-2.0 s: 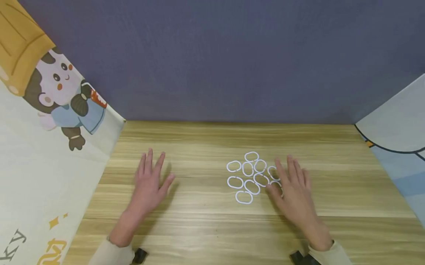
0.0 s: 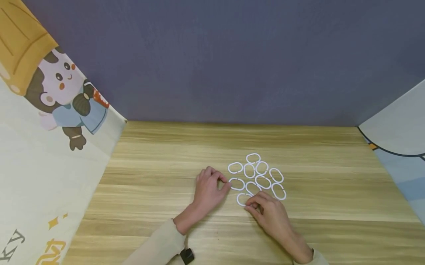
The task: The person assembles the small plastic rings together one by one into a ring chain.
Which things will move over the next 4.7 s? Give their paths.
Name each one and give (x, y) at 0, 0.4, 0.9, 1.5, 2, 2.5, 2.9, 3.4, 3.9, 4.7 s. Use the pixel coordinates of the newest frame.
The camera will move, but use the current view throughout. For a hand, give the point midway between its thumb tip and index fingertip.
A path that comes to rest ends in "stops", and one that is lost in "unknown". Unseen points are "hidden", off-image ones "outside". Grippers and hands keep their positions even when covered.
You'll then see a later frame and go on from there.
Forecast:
white plastic ring: (236, 184) (236, 184) (233, 188) (229, 193) (228, 191) (224, 187) (227, 184) (230, 177) (234, 179) (237, 183)
white plastic ring: (245, 199) (245, 200) (245, 201) (245, 199) (252, 193) (253, 190) (250, 184) (246, 180) (246, 181) (249, 182)
left hand: (230, 186) (231, 186) (228, 187) (224, 188) (225, 185) (221, 181) (224, 178) (228, 179) (232, 182) (235, 184)
right hand: (247, 209) (247, 209) (247, 210) (251, 205) (259, 198) (263, 193) (260, 187) (255, 185) (255, 186) (255, 189)

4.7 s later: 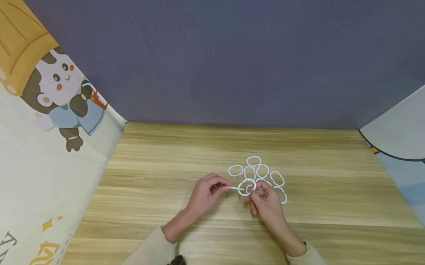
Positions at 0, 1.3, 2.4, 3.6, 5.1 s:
white plastic ring: (235, 188) (233, 199) (225, 193) hidden (226, 191)
white plastic ring: (247, 187) (238, 192) (231, 185) hidden (232, 183)
right hand: (253, 195) (244, 202) (251, 191) (253, 205) (264, 196)

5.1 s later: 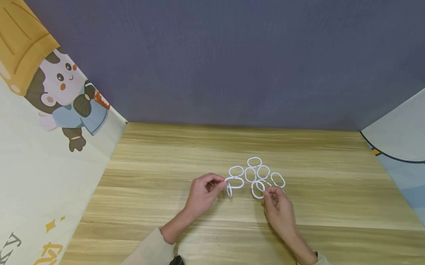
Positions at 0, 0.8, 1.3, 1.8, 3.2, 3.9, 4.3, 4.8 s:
white plastic ring: (229, 190) (230, 191) (231, 192) (232, 193) (233, 191) (245, 195) (239, 193) (229, 199)
white plastic ring: (234, 183) (234, 183) (235, 185) (237, 188) (237, 185) (243, 189) (239, 190) (234, 195)
white plastic ring: (258, 189) (258, 186) (246, 186) (244, 186) (251, 180) (247, 180) (243, 184) (239, 187)
right hand: (266, 195) (266, 193) (255, 192) (252, 194) (256, 189) (251, 191) (246, 194) (242, 197)

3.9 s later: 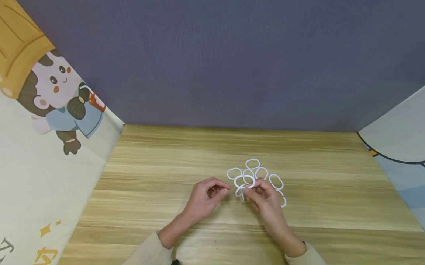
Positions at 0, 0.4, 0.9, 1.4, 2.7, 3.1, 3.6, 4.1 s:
white plastic ring: (242, 197) (236, 195) (226, 201) (224, 198) (225, 199) (227, 197) (227, 199) (225, 202)
white plastic ring: (240, 191) (236, 192) (231, 197) (227, 193) (227, 194) (229, 193) (230, 194) (228, 197)
white plastic ring: (244, 182) (240, 186) (236, 188) (232, 186) (232, 186) (233, 185) (233, 186) (233, 190)
right hand: (249, 192) (243, 196) (240, 199) (243, 195) (245, 173) (242, 170) (240, 170) (240, 174)

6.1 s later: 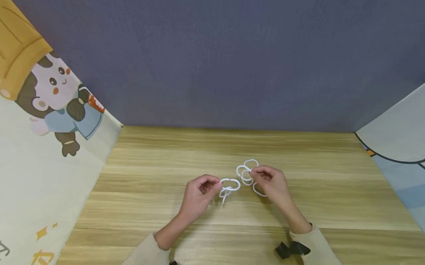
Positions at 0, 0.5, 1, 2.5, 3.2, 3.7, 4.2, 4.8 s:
white plastic ring: (224, 199) (222, 201) (221, 201) (222, 201) (226, 195) (223, 197) (223, 199) (232, 206)
white plastic ring: (225, 192) (223, 194) (222, 195) (224, 193) (224, 190) (223, 191) (225, 191) (233, 200)
white plastic ring: (230, 185) (229, 186) (229, 186) (230, 184) (228, 182) (227, 185) (229, 187) (235, 193)
white plastic ring: (244, 173) (251, 170) (250, 174) (236, 181) (238, 182) (239, 189) (239, 191) (236, 195)
right hand: (253, 175) (258, 179) (257, 183) (245, 190) (246, 189) (247, 193) (246, 194) (244, 197)

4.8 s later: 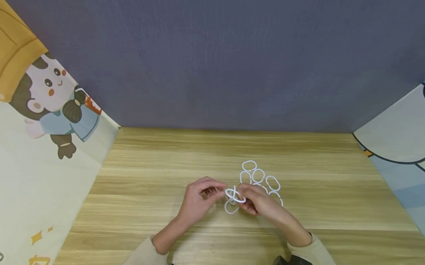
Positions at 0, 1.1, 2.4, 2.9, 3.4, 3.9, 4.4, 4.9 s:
white plastic ring: (232, 201) (226, 197) stops
white plastic ring: (234, 194) (224, 193) stops
white plastic ring: (235, 196) (229, 186) stops
left hand: (227, 192) (221, 189) stops
right hand: (243, 198) (248, 185) (245, 184) (245, 187) (246, 183) (249, 178) (253, 180) (255, 181)

